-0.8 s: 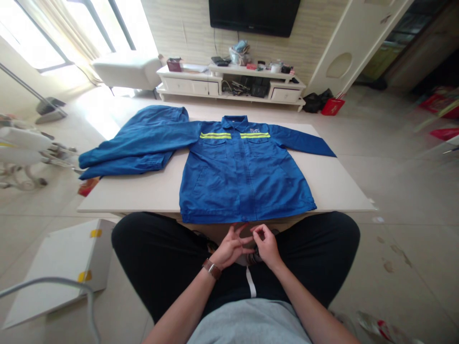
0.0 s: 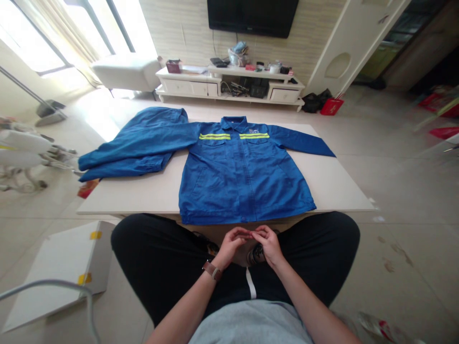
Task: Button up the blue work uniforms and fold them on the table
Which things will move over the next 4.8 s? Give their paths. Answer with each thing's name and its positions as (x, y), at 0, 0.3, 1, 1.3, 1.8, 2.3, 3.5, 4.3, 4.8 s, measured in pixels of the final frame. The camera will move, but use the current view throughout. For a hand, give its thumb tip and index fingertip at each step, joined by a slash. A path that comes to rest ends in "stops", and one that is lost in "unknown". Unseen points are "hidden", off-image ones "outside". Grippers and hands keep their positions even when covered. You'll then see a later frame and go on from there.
left hand: (247, 240)/(248, 233) (247, 240)/(250, 233) (249, 238)/(250, 237) (247, 237)/(246, 240) (245, 233)/(246, 233) (249, 235)/(251, 236) (246, 237)/(242, 231) (242, 232)/(239, 231) (241, 230)/(236, 221)
right hand: (252, 232)/(257, 232) (248, 235)/(253, 234) (248, 236)/(255, 237) (246, 239)/(252, 234) (252, 236)/(252, 227) (247, 236)/(248, 230) (241, 237)/(239, 239) (249, 233)/(245, 231) (246, 222)/(238, 220)

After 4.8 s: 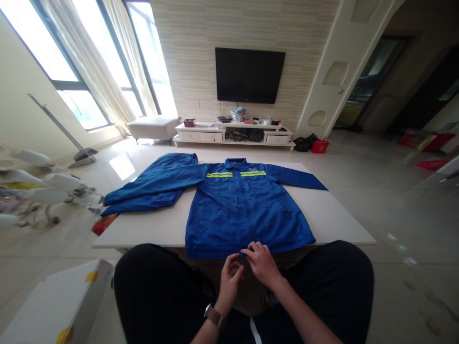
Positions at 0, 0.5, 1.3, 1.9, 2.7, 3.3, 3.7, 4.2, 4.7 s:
left hand: (245, 265)/(239, 256) (245, 266)/(239, 256) (246, 268)/(243, 268) (248, 273)/(246, 273) (246, 272)/(245, 273) stops
right hand: (249, 256)/(241, 254) (247, 255)/(244, 257) (248, 267)/(243, 267) (251, 271)/(246, 270) (248, 273)/(246, 273) stops

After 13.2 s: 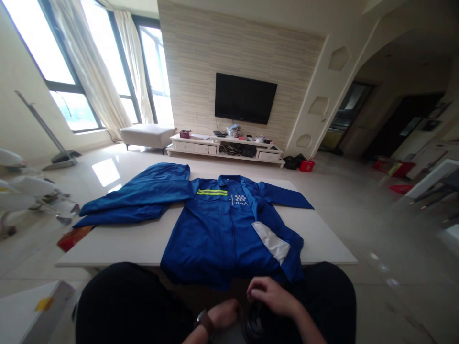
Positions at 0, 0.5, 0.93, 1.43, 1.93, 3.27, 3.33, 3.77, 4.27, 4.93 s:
right hand: (254, 294)/(250, 295) (306, 250)/(305, 249) (300, 244)/(301, 245) (263, 257)/(258, 258) (251, 273)/(246, 275) (242, 291)/(235, 291) (244, 291)/(235, 289) (244, 293)/(231, 288) (235, 299)/(231, 288) (235, 294)/(233, 293)

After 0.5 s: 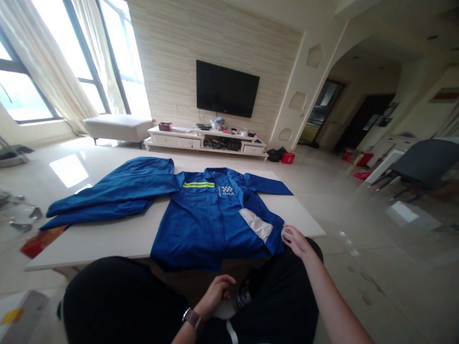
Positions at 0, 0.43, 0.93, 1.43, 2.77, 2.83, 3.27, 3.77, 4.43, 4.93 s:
left hand: (229, 286)/(233, 284) (234, 281)/(233, 283) (228, 274)/(223, 277) (217, 272)/(214, 278) (221, 265)/(221, 278) (220, 264)/(221, 278) (219, 263)/(220, 278) (221, 266)/(223, 275) (222, 266)/(221, 279) (224, 266)/(221, 282)
right hand: (285, 228)/(285, 227) (281, 224)/(281, 225) (249, 237)/(245, 238) (239, 253)/(235, 255) (232, 268)/(225, 269) (233, 268)/(225, 268) (233, 269)/(221, 267) (225, 276)/(221, 267) (225, 272)/(224, 271) (235, 261)/(232, 262)

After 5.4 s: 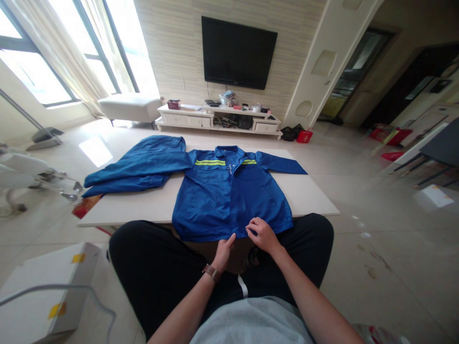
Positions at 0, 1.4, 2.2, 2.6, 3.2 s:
left hand: (235, 235)/(230, 247) (247, 244)/(246, 248) (247, 248)/(246, 246) stops

